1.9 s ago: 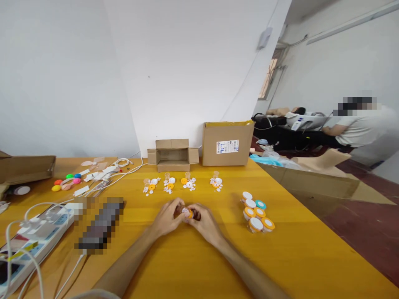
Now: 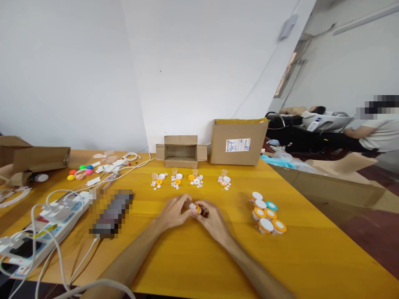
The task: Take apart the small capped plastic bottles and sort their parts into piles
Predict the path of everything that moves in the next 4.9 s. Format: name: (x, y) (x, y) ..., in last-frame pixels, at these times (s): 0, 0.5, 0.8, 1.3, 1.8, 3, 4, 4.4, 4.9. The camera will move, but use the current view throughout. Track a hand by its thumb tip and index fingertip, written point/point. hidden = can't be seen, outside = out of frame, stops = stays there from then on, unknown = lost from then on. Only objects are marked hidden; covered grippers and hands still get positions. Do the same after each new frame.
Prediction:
left hand: (194, 209)/(192, 205) (194, 209)/(192, 209) (194, 209)/(194, 210) (195, 210)/(195, 206) (191, 201)/(188, 206) (190, 203)/(192, 197) (196, 209)/(198, 214) (196, 208)/(198, 215) (191, 204)/(194, 202)
right hand: (191, 211)/(191, 208) (190, 212)/(190, 209) (191, 213)/(191, 210) (191, 212)/(190, 210) (192, 214)/(191, 210) (193, 210)/(194, 205) (192, 215)/(192, 212) (192, 215)/(193, 212) (198, 208)/(196, 201)

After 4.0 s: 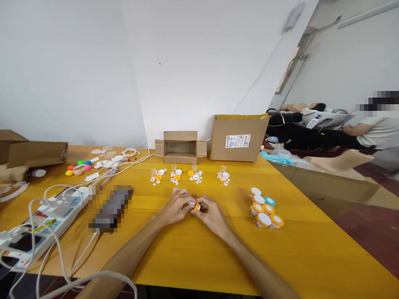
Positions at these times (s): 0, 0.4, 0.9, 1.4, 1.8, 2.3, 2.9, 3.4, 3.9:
orange bottle cap: (198, 207) (198, 206) (199, 200) (202, 196) stops
left hand: (195, 204)/(197, 209) (195, 203)/(197, 210) (190, 199)/(193, 197) (193, 200)/(194, 198) (198, 205)/(198, 200) (199, 204)/(201, 200) (200, 205)/(202, 201) (198, 204)/(201, 200) (192, 200)/(196, 201)
right hand: (191, 210)/(191, 207) (191, 210)/(192, 207) (197, 203)/(195, 196) (198, 197)/(196, 192) (196, 199)/(193, 204) (199, 198)/(200, 210) stops

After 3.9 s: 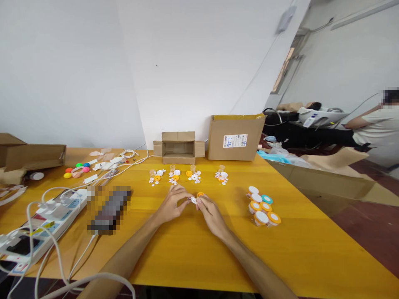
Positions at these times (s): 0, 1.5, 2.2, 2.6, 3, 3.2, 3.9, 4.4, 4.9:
white perforated plastic insert: (193, 200) (191, 197) (193, 202) (192, 202) (192, 202) (192, 202) (189, 203) (187, 207) (188, 209)
right hand: (198, 198)/(199, 212) (195, 200)/(188, 198) (196, 199)/(195, 210) (196, 199)/(195, 211) (196, 200)/(196, 212) (196, 200)/(197, 213) (191, 203)/(191, 210) (190, 208)/(189, 210) (202, 198)/(196, 193)

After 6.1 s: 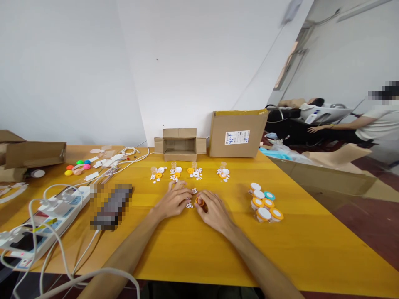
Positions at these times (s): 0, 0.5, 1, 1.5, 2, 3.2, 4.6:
orange bottle cap: (199, 201) (199, 200) (204, 193) hidden hidden hidden hidden
left hand: (189, 200)/(194, 202) (186, 197)/(198, 191) (180, 198)/(196, 196) (184, 197)/(193, 199) (193, 202)/(196, 199) (194, 204)/(196, 198) (196, 202)/(197, 196)
right hand: (199, 203)/(198, 206) (196, 201)/(199, 205) (203, 193)/(201, 196) (197, 202)/(195, 205) (198, 198)/(196, 203) (198, 199)/(194, 201) (197, 199)/(192, 201)

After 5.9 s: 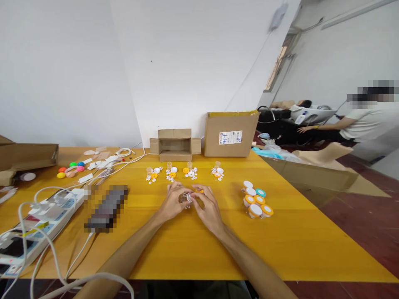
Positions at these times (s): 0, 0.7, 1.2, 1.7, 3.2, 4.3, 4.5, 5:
white round cap insert: (189, 197) (184, 188) (184, 187) (188, 192) (190, 193) (191, 192) (203, 186) (203, 192)
left hand: (191, 200)/(194, 195) (185, 194)/(185, 186) (183, 193)/(185, 184) (188, 197)/(190, 189) (187, 199)/(193, 191) (188, 194)/(190, 193) (186, 192)/(188, 191) (188, 191)/(189, 191)
right hand: (193, 196)/(188, 198) (196, 196)/(192, 197) (197, 195)/(191, 196) (194, 194)/(185, 193) (190, 197)/(188, 196) (192, 193)/(193, 193) (202, 188)/(201, 188) (196, 191)/(193, 193)

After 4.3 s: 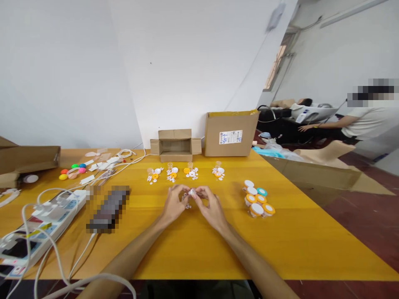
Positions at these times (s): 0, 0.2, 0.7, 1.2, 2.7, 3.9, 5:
white round cap insert: (192, 193) (204, 187) (204, 193) hidden (203, 193) (204, 193) hidden
left hand: (189, 195)/(192, 194) (187, 193)/(189, 192) (189, 192)/(190, 193) (193, 196)/(197, 198) (194, 199)/(196, 206) (193, 200)/(197, 205) (187, 187)/(188, 185)
right hand: (193, 194)/(194, 194) (203, 189)/(203, 189) (198, 192)/(194, 194) (194, 193)/(192, 199) (203, 193)/(202, 200) (205, 190)/(203, 194) (186, 205)/(184, 188)

